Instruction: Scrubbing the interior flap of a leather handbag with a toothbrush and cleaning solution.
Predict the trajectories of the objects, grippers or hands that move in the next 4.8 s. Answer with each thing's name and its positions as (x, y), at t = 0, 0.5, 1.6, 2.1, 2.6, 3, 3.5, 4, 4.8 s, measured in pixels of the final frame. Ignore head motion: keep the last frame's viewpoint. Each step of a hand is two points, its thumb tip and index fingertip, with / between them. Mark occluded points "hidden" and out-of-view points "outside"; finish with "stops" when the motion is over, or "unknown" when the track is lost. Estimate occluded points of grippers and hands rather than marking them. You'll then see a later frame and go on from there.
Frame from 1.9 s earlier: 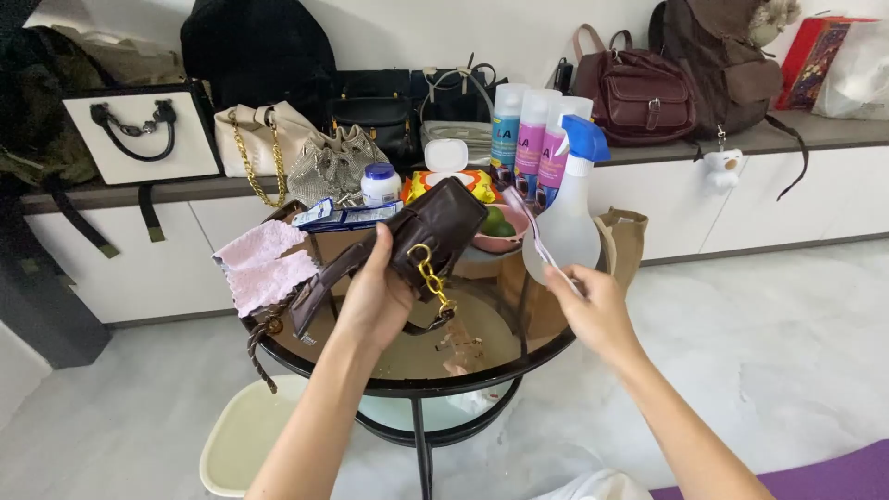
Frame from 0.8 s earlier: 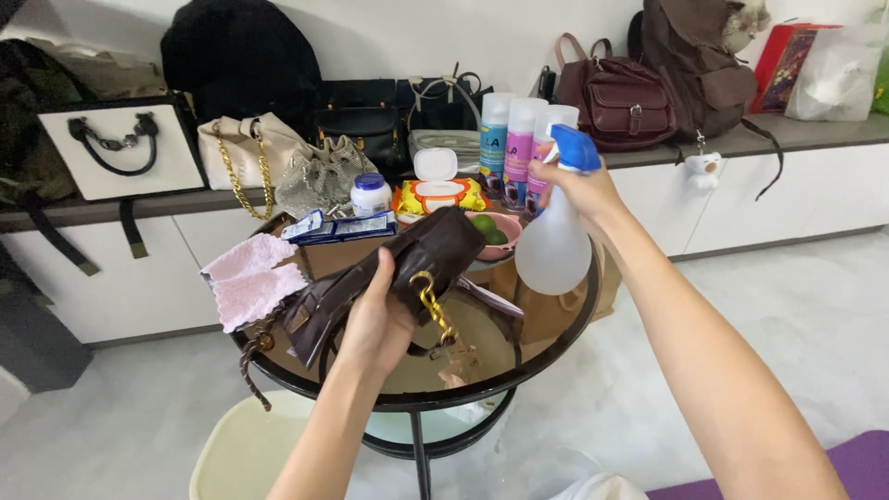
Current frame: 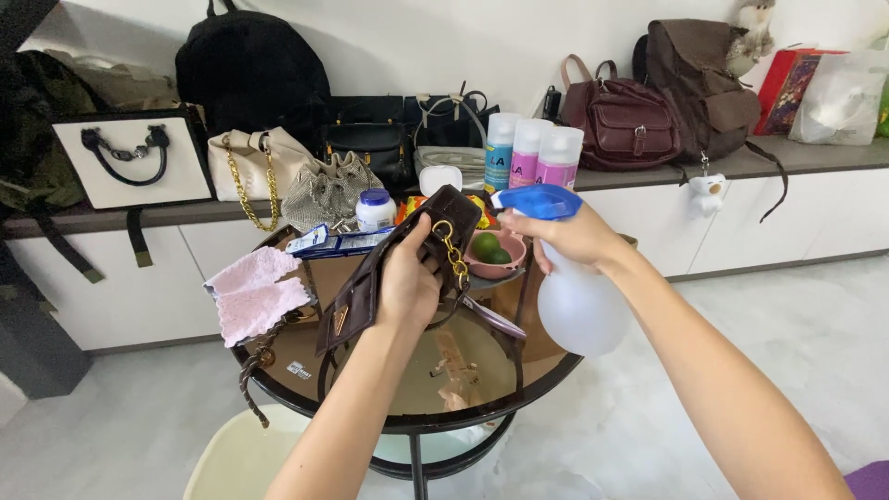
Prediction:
dark brown leather handbag with gold chain: (410, 250) (427, 254) (415, 253) (412, 259) (422, 260) (419, 275) (426, 279) (412, 292) (402, 303)
purple and white toothbrush: (492, 317) (492, 317) (511, 251) (504, 247) (512, 246) (515, 259) (498, 284) (491, 296) (502, 285)
translucent spray bottle with blue trigger: (576, 289) (565, 261) stops
left hand: (435, 205)/(435, 213) (412, 225)/(434, 229) (414, 216)/(429, 224) (399, 220)/(425, 229) (402, 231)/(427, 235) (414, 228)/(415, 247) (412, 264)/(410, 271) (427, 290)/(445, 300) (435, 298)/(425, 306)
right hand: (504, 221)/(503, 217) (534, 181)/(573, 166) (528, 282)/(506, 248) (532, 284)/(511, 256) (540, 287)/(518, 257) (541, 297)/(523, 271) (546, 335)/(512, 293) (538, 350)/(505, 308) (543, 331)/(509, 296)

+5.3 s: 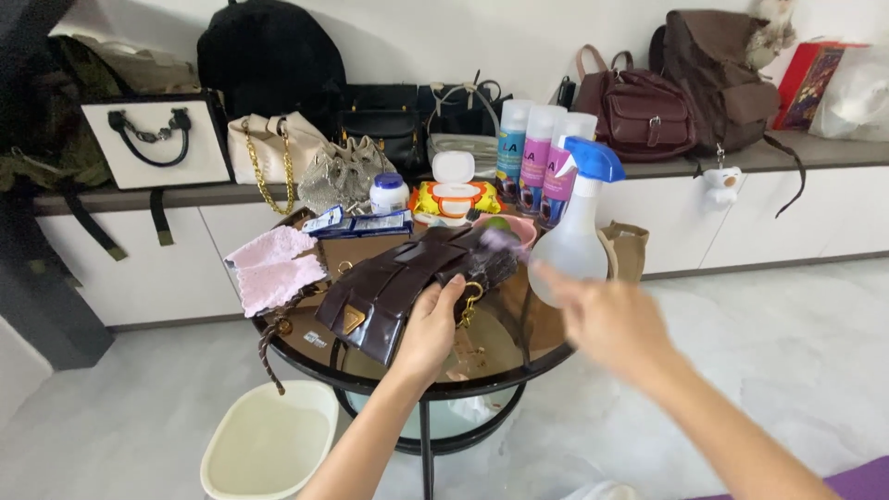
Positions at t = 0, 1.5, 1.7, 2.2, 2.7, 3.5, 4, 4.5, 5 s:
purple and white toothbrush: (525, 257) (499, 277) (523, 271) (501, 295) (482, 303) (478, 305) (480, 279) (477, 307) (464, 311)
left hand: (457, 281)/(448, 288) (403, 265)/(464, 265) (407, 263)/(467, 260) (423, 266)/(449, 255) (408, 261)/(440, 240) (406, 261)/(444, 245) (412, 258)/(454, 243) (418, 265)/(455, 248) (416, 261)/(459, 248)
right hand: (568, 310)/(550, 302) (533, 328)/(511, 284) (551, 314)/(534, 281) (520, 343)/(510, 304) (514, 354)/(497, 318) (509, 349)/(483, 318) (508, 319)/(491, 291) (517, 346)/(493, 312) (499, 361)/(478, 323)

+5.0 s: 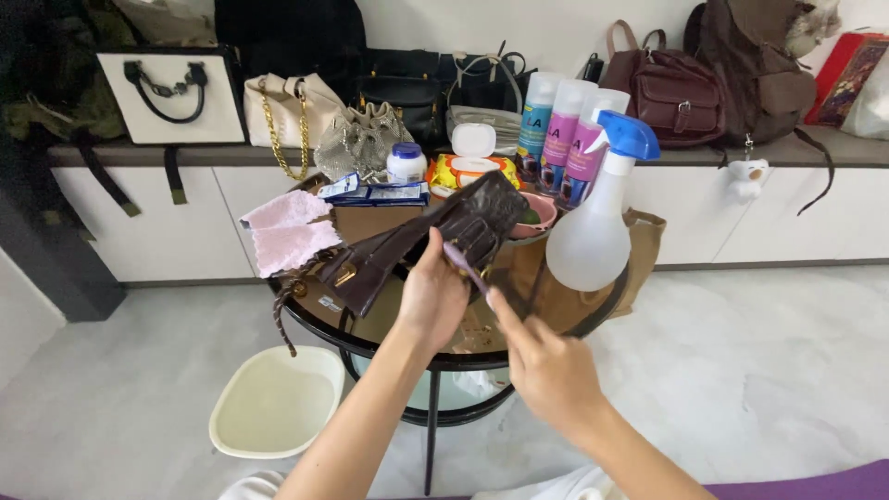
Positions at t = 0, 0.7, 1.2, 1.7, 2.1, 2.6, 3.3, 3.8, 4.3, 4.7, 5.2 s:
purple and white toothbrush: (481, 282) (492, 272) (512, 257) (537, 232) (527, 236) (540, 236) (545, 240) (565, 239) (509, 286) (538, 254) (512, 283)
right hand: (512, 334)/(495, 294) (530, 324)/(505, 278) (522, 300)/(511, 268) (567, 280)/(547, 252) (565, 283)/(538, 248) (572, 287)/(556, 270) (565, 281)/(547, 263) (582, 283)/(571, 257) (553, 318)/(521, 294) (563, 291)/(549, 264) (548, 315)/(521, 292)

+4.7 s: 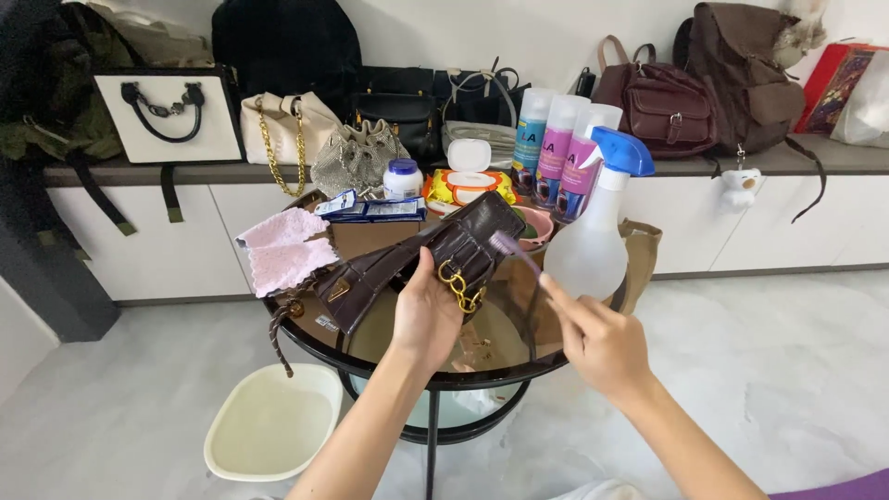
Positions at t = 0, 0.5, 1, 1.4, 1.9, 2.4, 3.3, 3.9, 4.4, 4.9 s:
dark brown leather handbag with gold chain: (428, 253) (429, 253) (432, 253) (432, 253) (436, 257) (435, 259) (435, 261) (438, 261) (438, 266) (445, 258)
purple and white toothbrush: (536, 269) (510, 298) (528, 272) (516, 273) (547, 246) (522, 258) (503, 286) (497, 289) (553, 246) (556, 274)
left hand: (425, 249)/(463, 234) (423, 251)/(460, 237) (424, 248)/(464, 234) (427, 249)/(467, 235) (433, 249)/(468, 237) (432, 251)/(469, 238) (405, 257)/(474, 253) (401, 255)/(476, 254) (408, 251)/(482, 250) (467, 257)/(475, 256)
right hand: (562, 306)/(548, 280) (547, 331)/(520, 308) (562, 313)/(544, 293) (539, 318)/(520, 289) (575, 296)/(550, 290) (566, 295)/(568, 303) (560, 326)/(562, 337) (555, 336)/(546, 336) (595, 292)/(593, 298) (585, 323)/(566, 321)

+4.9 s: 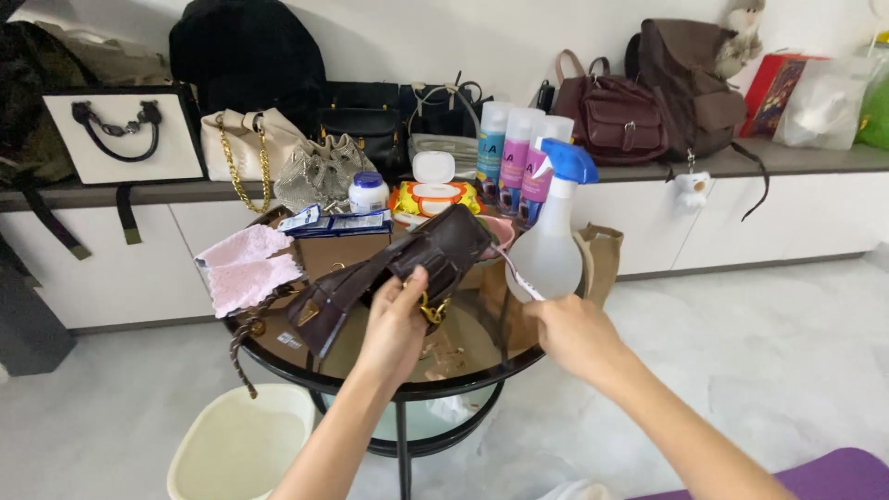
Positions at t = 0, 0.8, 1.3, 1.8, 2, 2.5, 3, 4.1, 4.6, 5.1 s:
dark brown leather handbag with gold chain: (406, 268) (427, 251) (403, 268) (398, 265) (381, 240) (376, 230) (393, 223) (398, 201) (401, 200) (407, 201)
purple and white toothbrush: (518, 278) (511, 262) (511, 263) (506, 268) (513, 271) (510, 264) (467, 291) (474, 302) stops
translucent spray bottle with blue trigger: (549, 239) (549, 239) (549, 239) (549, 239) (549, 239) (549, 239) (549, 239) (520, 266) (527, 246) (535, 236)
left hand: (426, 265)/(435, 264) (293, 152)/(402, 177) (357, 205)/(400, 239) (411, 308)/(419, 293) (372, 238)/(377, 232) (314, 216)/(317, 216) (378, 185)/(394, 209) (371, 168)/(399, 178) (376, 167)/(404, 176) (381, 166)/(397, 175)
right hand: (547, 323)/(530, 323) (522, 285)/(512, 250) (520, 289)/(512, 265) (513, 294)/(505, 270) (518, 300)/(510, 274) (516, 291)/(509, 273) (495, 310)/(493, 301) (436, 205)/(444, 213) (473, 181)/(476, 174) (569, 198)/(629, 182)

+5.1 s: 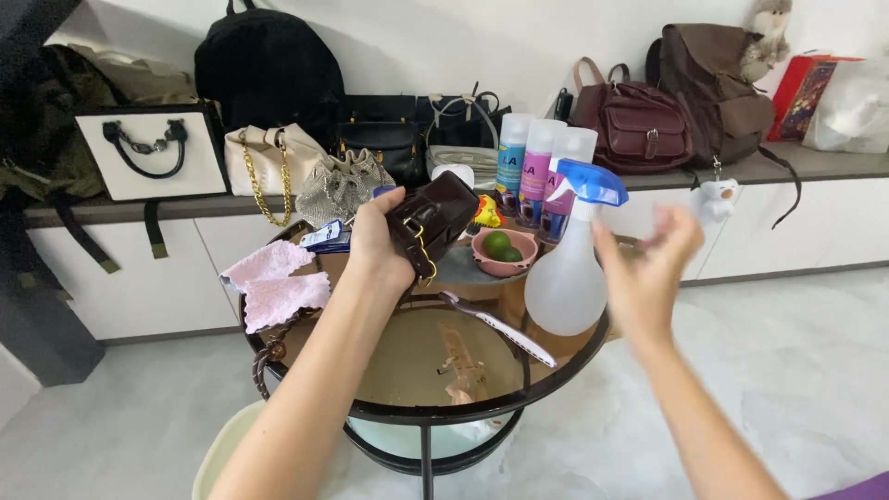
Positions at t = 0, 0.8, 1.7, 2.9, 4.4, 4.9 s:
dark brown leather handbag with gold chain: (431, 222) (418, 233) (419, 247) (431, 302) (432, 298) (427, 294)
purple and white toothbrush: (503, 328) (500, 257) (479, 256) (522, 273) (492, 351) (518, 348)
left hand: (406, 188)/(420, 196) (385, 215)/(403, 216) (386, 234)/(404, 235) (428, 288)/(450, 295) (424, 299)/(453, 298) (411, 304)/(432, 294)
right hand: (599, 220)/(663, 205) (509, 279)/(500, 252) (512, 285)/(479, 262) (560, 310)/(533, 283) (546, 389)/(505, 347) (557, 375)/(528, 347)

